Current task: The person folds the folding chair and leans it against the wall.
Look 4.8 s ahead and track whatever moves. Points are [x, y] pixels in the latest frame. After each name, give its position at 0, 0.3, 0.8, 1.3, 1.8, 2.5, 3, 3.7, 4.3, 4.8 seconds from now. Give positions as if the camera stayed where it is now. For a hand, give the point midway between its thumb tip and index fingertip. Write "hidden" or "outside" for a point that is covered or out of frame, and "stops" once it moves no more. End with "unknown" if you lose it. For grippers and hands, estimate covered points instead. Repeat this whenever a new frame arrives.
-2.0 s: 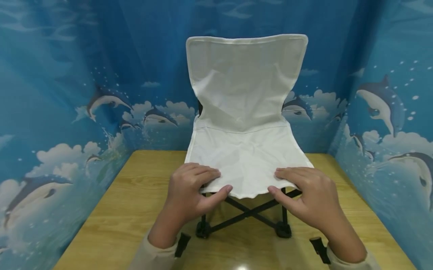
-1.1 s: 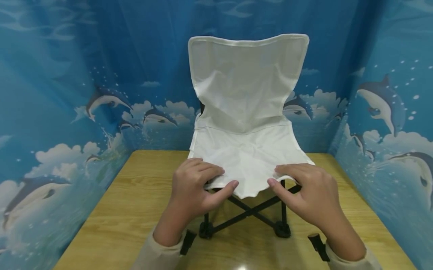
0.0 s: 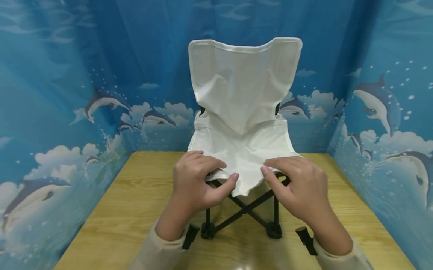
left hand: [231, 173] [233, 170] [239, 167] [241, 165] [232, 161] [224, 165] [222, 169] [222, 168] [231, 159] [240, 152]
right hand: [263, 167] [262, 165] [261, 162] [258, 161] [260, 158] [274, 164] [275, 166] [273, 165] [263, 157] [255, 154]

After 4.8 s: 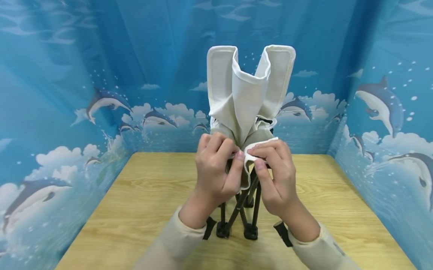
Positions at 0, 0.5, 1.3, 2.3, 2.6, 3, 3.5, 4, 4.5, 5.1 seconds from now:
left hand: [237, 154] [241, 152] [241, 151] [236, 159] [224, 169] [215, 175] [219, 184] [225, 195] [225, 200] [225, 204]
right hand: [252, 156] [251, 154] [250, 152] [256, 155] [264, 161] [273, 166] [281, 171] [281, 180] [271, 185] [262, 196]

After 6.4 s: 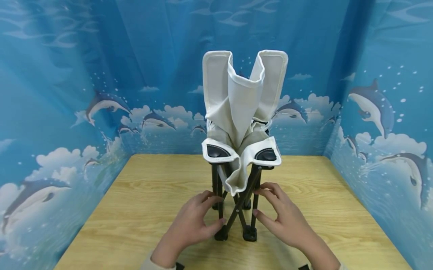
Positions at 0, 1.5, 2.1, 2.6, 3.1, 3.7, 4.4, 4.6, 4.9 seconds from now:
left hand: [224, 210] [226, 216] [226, 219] [227, 222] [226, 228] [225, 232] [221, 236] stops
right hand: [253, 201] [247, 215] [246, 221] [246, 228] [246, 234] [247, 237] stops

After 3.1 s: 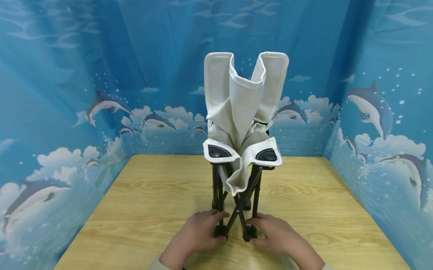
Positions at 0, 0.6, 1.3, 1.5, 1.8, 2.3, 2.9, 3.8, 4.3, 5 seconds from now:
left hand: [227, 228] [225, 233] [221, 237] [221, 239] [220, 240] [220, 240] [220, 236] [221, 234] stops

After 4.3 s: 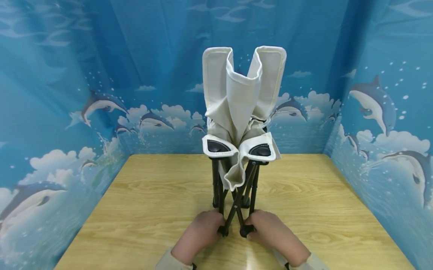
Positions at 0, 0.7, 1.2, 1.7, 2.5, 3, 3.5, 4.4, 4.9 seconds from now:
white folding chair with black legs: [238, 142] [238, 140] [238, 139] [238, 138] [238, 136] [238, 135] [237, 132] [236, 128] [236, 128]
left hand: [221, 235] [222, 233] [222, 231] [223, 229] [222, 225] [222, 222] [222, 219] [223, 213] [223, 210]
right hand: [247, 237] [246, 235] [246, 233] [246, 232] [246, 228] [244, 222] [243, 219] [242, 213] [242, 211]

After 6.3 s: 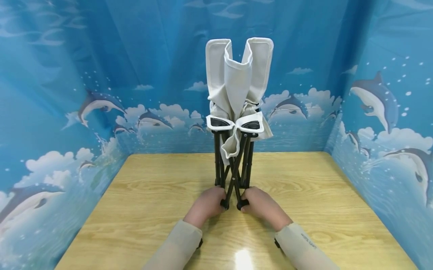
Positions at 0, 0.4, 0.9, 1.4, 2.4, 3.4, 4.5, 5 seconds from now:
left hand: [222, 208] [223, 207] [225, 207] [225, 206] [226, 202] [225, 198] [224, 194] [225, 191]
right hand: [241, 211] [241, 210] [240, 210] [240, 210] [239, 205] [239, 201] [238, 197] [238, 195]

